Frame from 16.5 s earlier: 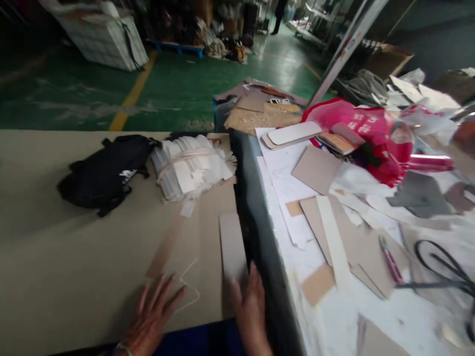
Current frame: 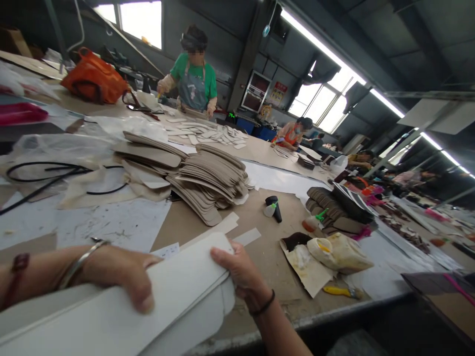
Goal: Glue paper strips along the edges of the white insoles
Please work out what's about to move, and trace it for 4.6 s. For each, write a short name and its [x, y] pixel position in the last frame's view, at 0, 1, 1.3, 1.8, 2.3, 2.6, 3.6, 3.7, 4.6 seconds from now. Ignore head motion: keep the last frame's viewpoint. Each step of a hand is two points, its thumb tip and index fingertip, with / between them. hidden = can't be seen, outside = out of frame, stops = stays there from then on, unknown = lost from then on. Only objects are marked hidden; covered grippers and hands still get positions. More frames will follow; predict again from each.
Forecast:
neat stack of white insole boards: [141, 307] [213, 235] [210, 232] [202, 246] [210, 249] stops
small white notebook: [166, 253] [166, 253] [166, 253] [94, 291] [57, 311] [41, 319] outside outside outside
left hand: [153, 305]/[178, 287] [185, 234]/[184, 222] [178, 242]/[178, 213] [36, 344]/[76, 297] [23, 349]/[57, 317] [10, 354]/[45, 323] outside outside outside

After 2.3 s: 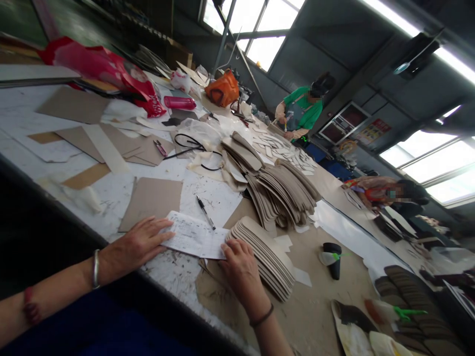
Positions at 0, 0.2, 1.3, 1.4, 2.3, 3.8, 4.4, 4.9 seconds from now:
small white notebook: [196, 236] [194, 237] [178, 235] [175, 232] [148, 206] [149, 211] [148, 212] [144, 211]
black pen: [206, 213] [206, 213] [206, 213] [206, 213] hidden [217, 205] [220, 212] [197, 218]
left hand: [161, 243]/[173, 236] [161, 243]/[173, 236] [126, 235]/[148, 227] [120, 233]/[141, 224] [88, 221]/[113, 211] [90, 227]/[108, 221] [93, 234]/[110, 227] [94, 236]/[109, 229]
right hand: [222, 260]/[220, 247] [223, 255]/[219, 249] [211, 266]/[203, 251] [209, 262]/[200, 248] [196, 218]/[196, 213] [217, 213]/[218, 207] [213, 216]/[216, 209] [201, 211]/[189, 210]

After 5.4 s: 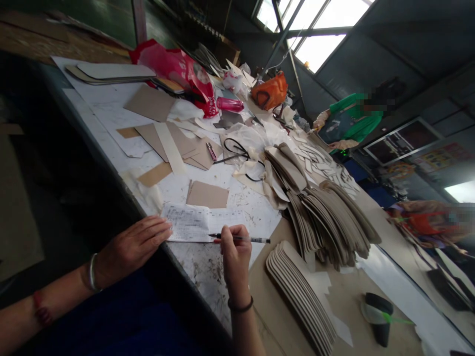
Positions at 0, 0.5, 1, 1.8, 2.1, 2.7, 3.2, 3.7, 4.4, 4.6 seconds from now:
black pen: [240, 238] [228, 241] [221, 248] [228, 241] [222, 242] [220, 243] [226, 243] stops
left hand: [158, 239]/[172, 235] [151, 242]/[164, 237] [155, 246]/[172, 235] [177, 232]/[190, 228] [174, 237]/[189, 228] stops
right hand: [226, 226]/[225, 237] [216, 226]/[211, 233] [211, 232]/[206, 237] [213, 227]/[209, 234] [208, 228]/[204, 235] [208, 229]/[205, 236] [211, 229]/[208, 235] stops

